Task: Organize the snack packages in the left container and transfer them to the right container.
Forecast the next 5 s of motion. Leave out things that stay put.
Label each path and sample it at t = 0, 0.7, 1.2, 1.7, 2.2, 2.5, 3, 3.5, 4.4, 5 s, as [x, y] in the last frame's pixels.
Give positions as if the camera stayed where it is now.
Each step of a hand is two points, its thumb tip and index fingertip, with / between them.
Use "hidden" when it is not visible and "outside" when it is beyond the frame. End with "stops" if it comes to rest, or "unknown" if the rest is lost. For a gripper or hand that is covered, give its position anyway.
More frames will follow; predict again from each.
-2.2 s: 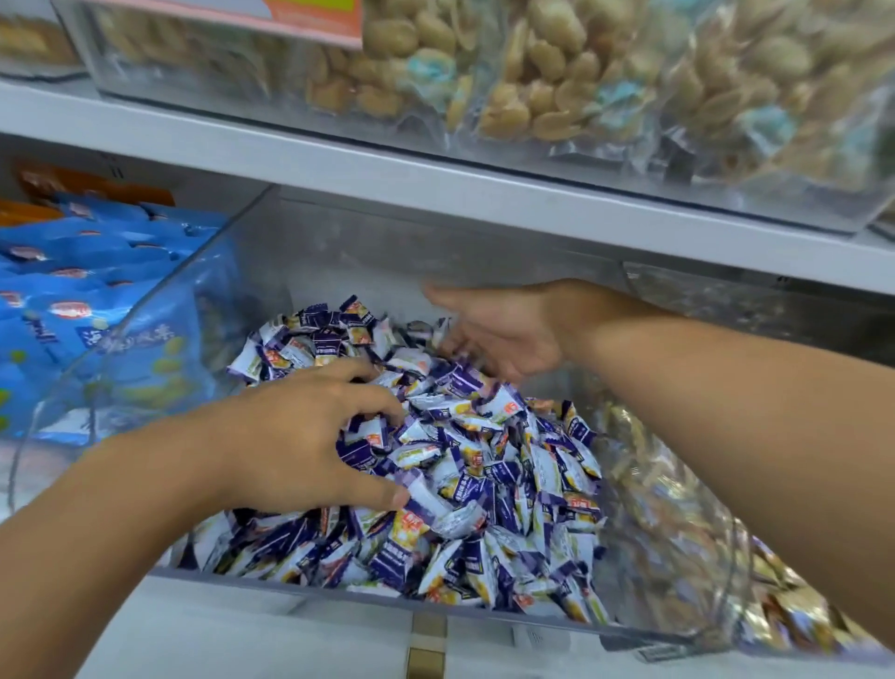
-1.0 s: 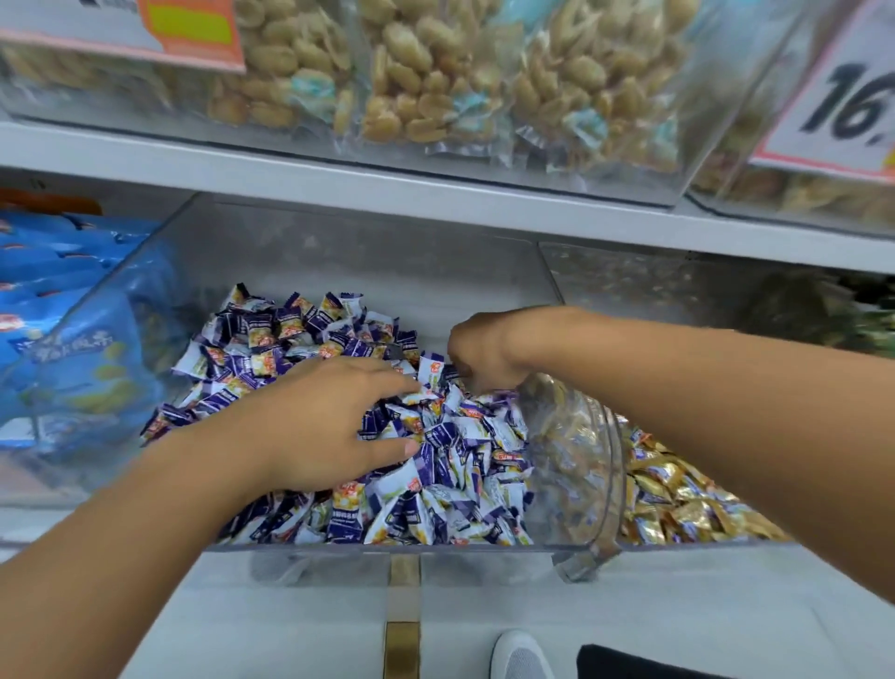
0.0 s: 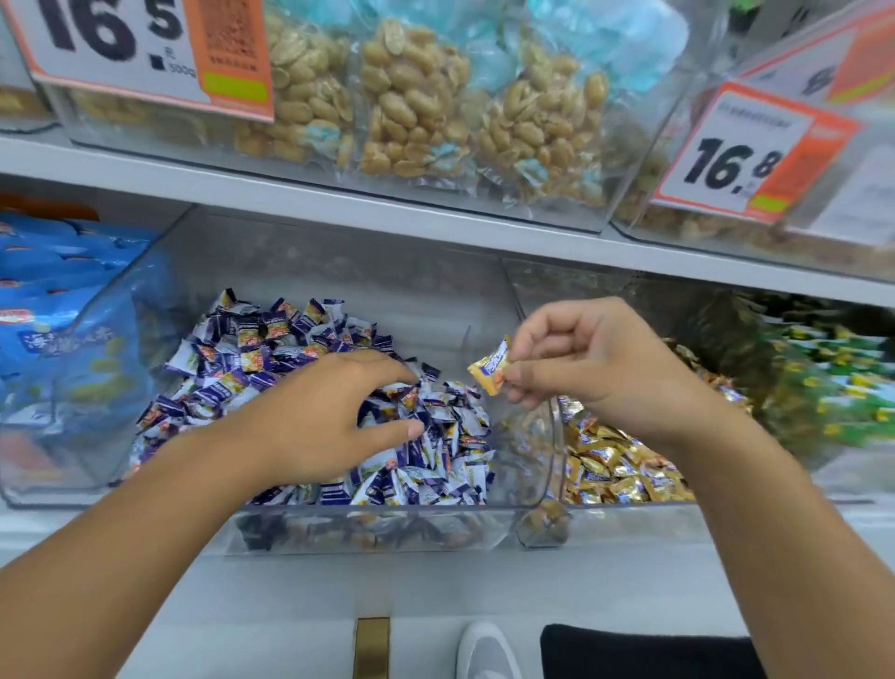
pile of purple and white snack packets: [322, 406] [383, 414] [367, 418] [369, 408] [361, 406] [358, 411] [366, 407] [371, 407] [386, 398] [385, 430]
left hand: [425, 423]/[424, 369] [369, 429]/[389, 356] [370, 385]/[356, 334] [314, 401]/[335, 365] [299, 511]/[340, 381] [312, 436]/[334, 358] [261, 334]/[262, 343] [215, 343]/[255, 306] [161, 331]/[220, 308] [163, 338]/[221, 317]
right hand: [506, 380]/[515, 373] [523, 378]/[475, 385] [463, 338]/[414, 357] [475, 353]/[427, 358] [471, 454]/[443, 439] [418, 446]/[362, 413] [382, 367]/[368, 363] [379, 411]/[334, 394] [220, 480]/[144, 496] [267, 321]/[245, 307]

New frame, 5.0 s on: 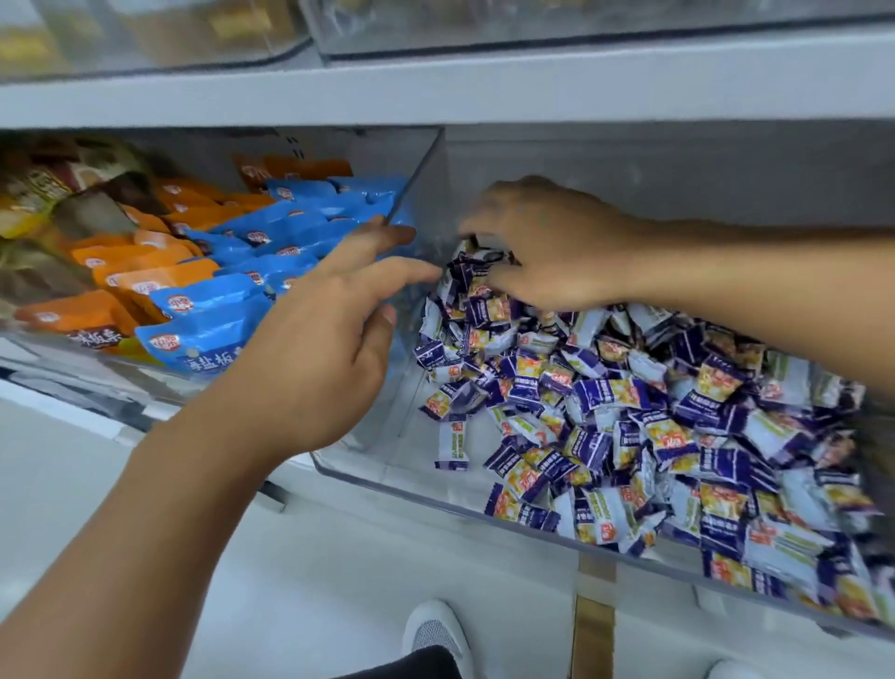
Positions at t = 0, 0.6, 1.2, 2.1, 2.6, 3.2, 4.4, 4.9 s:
pile of purple and white snack packets: [636, 420] [618, 416] [606, 391] [582, 400] [604, 397] [596, 388] [584, 377] [570, 382]
left hand: [382, 305]/[438, 273] [372, 294]/[433, 253] [457, 303]/[423, 265] [416, 323]/[405, 296] [614, 448]/[602, 306] [566, 314]/[534, 305] [578, 373]/[571, 330] [571, 387]/[564, 353]
right hand: [484, 272]/[457, 254] [486, 275]/[468, 236] [540, 281]/[597, 232] [520, 188]/[518, 250] [651, 388]/[658, 316] [779, 391]/[704, 366] [847, 418]/[874, 401] unknown

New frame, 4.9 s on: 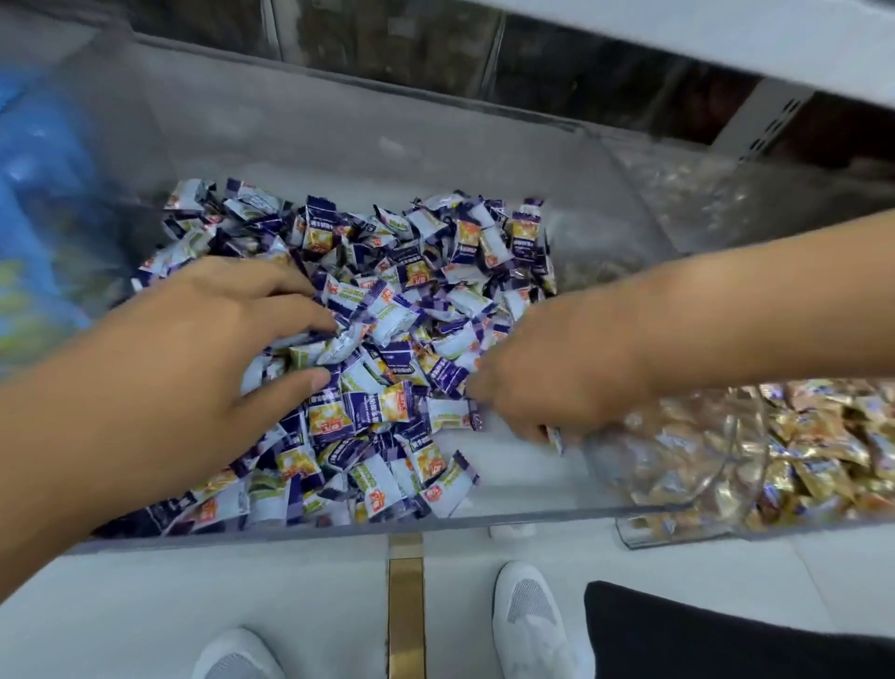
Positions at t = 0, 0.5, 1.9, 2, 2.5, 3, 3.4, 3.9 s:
clear plastic bin of purple snacks: [329, 322] [329, 322] [329, 322] [329, 322] [376, 309] [364, 287] [327, 275] [327, 275]
pile of purple and white snack packets: [350, 357] [351, 349] [401, 350] [396, 343] [371, 312] [365, 306] [344, 301] [344, 301]
clear plastic bin of gold snacks: [783, 392] [783, 392] [783, 392] [783, 392] [783, 392] [783, 392] [783, 392] [841, 352]
left hand: [334, 358]/[331, 324] [251, 287]/[289, 282] [317, 334]/[339, 276] [328, 343]/[330, 272] [306, 542]/[310, 413] [211, 465]/[197, 465] [856, 620]/[858, 481] [727, 441]/[692, 422]

